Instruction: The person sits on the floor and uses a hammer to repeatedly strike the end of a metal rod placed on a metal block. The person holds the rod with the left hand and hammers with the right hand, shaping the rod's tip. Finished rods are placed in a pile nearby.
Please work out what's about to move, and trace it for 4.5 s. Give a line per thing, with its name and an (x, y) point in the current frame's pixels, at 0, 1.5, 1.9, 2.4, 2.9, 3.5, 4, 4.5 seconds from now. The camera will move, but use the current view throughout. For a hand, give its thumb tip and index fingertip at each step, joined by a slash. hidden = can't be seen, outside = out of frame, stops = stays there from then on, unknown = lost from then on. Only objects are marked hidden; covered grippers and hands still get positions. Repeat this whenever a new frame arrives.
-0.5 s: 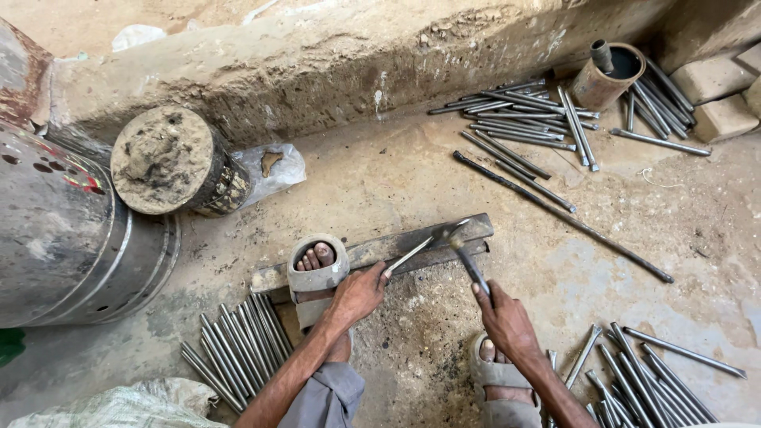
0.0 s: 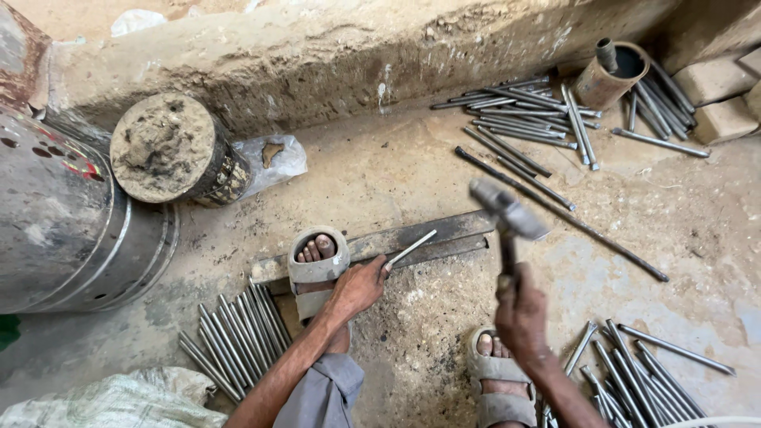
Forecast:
steel-headed hammer: (508, 234) (475, 246) (463, 248) (521, 219) (517, 218) (481, 253) (463, 250) (464, 253)
right hand: (510, 272)/(503, 275) (488, 282)/(495, 284) (478, 285)/(483, 288) (514, 268)/(506, 269) (514, 272)/(513, 274) (495, 289)/(498, 278) (477, 282)/(483, 283) (478, 288)/(483, 291)

